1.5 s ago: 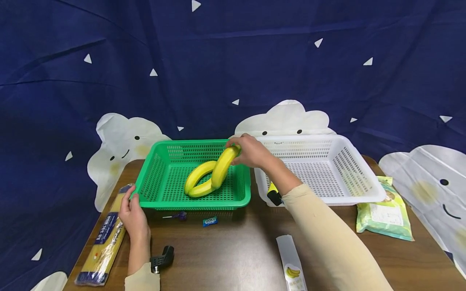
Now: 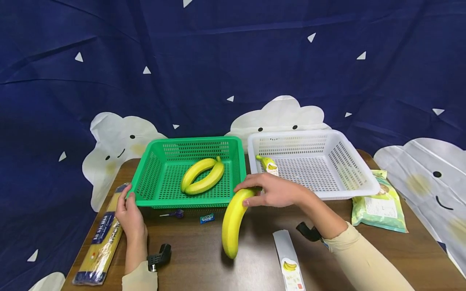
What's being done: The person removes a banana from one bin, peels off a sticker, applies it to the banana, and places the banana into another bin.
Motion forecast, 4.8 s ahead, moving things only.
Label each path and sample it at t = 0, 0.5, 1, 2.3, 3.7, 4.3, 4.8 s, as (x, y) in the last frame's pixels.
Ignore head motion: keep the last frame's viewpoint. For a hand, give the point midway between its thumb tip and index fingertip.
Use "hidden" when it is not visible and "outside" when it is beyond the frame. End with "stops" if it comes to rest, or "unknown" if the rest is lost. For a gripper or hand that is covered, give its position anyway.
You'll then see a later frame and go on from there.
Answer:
yellow banana: (232, 218) (243, 250) (242, 257) (243, 257) (252, 257) stops
banana label sticker: (292, 274) (292, 274) (292, 274) (292, 274) (280, 254) (280, 249) (278, 246)
left hand: (144, 186) (144, 187) (144, 187) (248, 236) (277, 240) stops
right hand: (248, 197) (250, 221) (251, 225) (256, 223) (286, 232) (281, 235) (283, 241)

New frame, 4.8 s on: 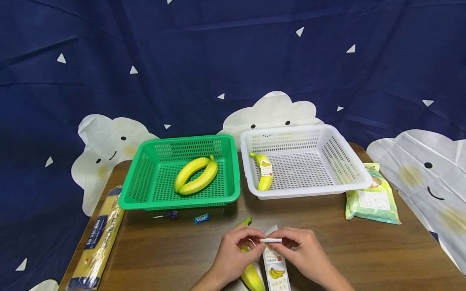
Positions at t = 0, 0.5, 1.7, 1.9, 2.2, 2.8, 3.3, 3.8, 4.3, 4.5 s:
white sticker backing strip: (275, 262) (270, 264) (311, 256) (309, 256) (303, 254) (286, 278) stops
banana label sticker: (272, 244) (267, 244) (248, 247) (249, 248) (247, 246) (245, 247) stops
left hand: (272, 237) (273, 239) (254, 232) (255, 232) (252, 230) (251, 231) (248, 231) (248, 233) stops
right hand: (276, 239) (274, 243) (297, 228) (299, 221) (300, 211) (264, 235) (257, 241) stops

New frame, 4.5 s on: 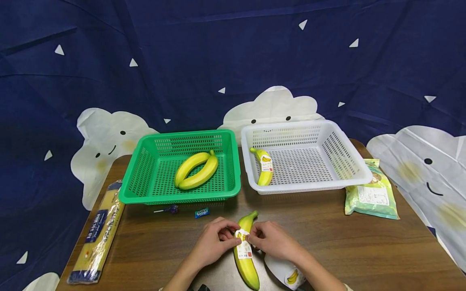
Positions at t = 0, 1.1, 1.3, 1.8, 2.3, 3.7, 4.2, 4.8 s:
white sticker backing strip: (285, 271) (288, 263) (290, 264) (299, 248) (305, 244) hidden (314, 236) (314, 236)
left hand: (249, 231) (254, 236) (256, 236) (259, 240) (260, 238) (258, 236) (258, 233) (256, 231)
right hand: (258, 236) (273, 222) (288, 232) (301, 236) (305, 210) unknown

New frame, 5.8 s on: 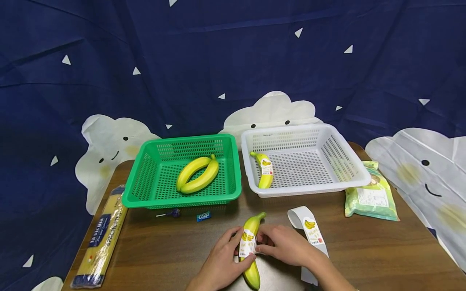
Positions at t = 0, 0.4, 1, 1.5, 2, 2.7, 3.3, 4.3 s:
yellow banana: (248, 248) (247, 250) (248, 250) (249, 250) (247, 249) (246, 247) (258, 206) (279, 156)
banana label sticker: (248, 243) (247, 244) (249, 245) (249, 245) (247, 246) (244, 245) (257, 200) (278, 150)
left hand: (258, 236) (259, 236) (260, 237) (261, 239) (257, 240) (255, 237) (268, 195) (284, 150)
right hand: (265, 241) (266, 239) (281, 216) (330, 176) (353, 167) (353, 170) (354, 171) (357, 168)

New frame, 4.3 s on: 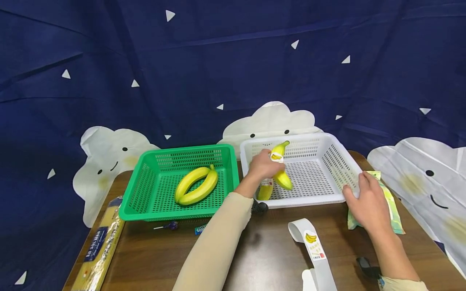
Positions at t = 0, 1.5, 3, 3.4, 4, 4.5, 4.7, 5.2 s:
yellow banana: (279, 166) (284, 180) stops
banana label sticker: (277, 159) (285, 176) stops
left hand: (284, 160) (289, 173) (174, 177) (131, 190) (138, 192) stops
right hand: (358, 178) (360, 178) (359, 177) (359, 177) (359, 178) (328, 168) (301, 165) (237, 168)

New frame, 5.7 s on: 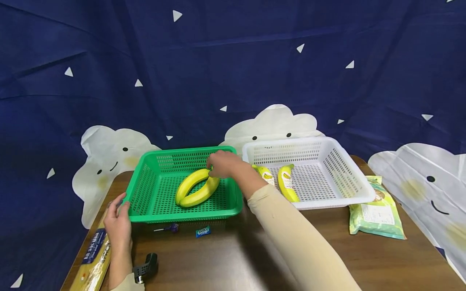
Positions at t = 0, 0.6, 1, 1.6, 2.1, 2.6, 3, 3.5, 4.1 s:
yellow banana: (205, 192) (203, 194) (207, 196) (206, 193) (208, 184) (228, 218) (240, 262) (253, 263) (253, 262)
right hand: (219, 171) (214, 185) (221, 188) (219, 188) (224, 183) (244, 211) (254, 248) (263, 252) (265, 247)

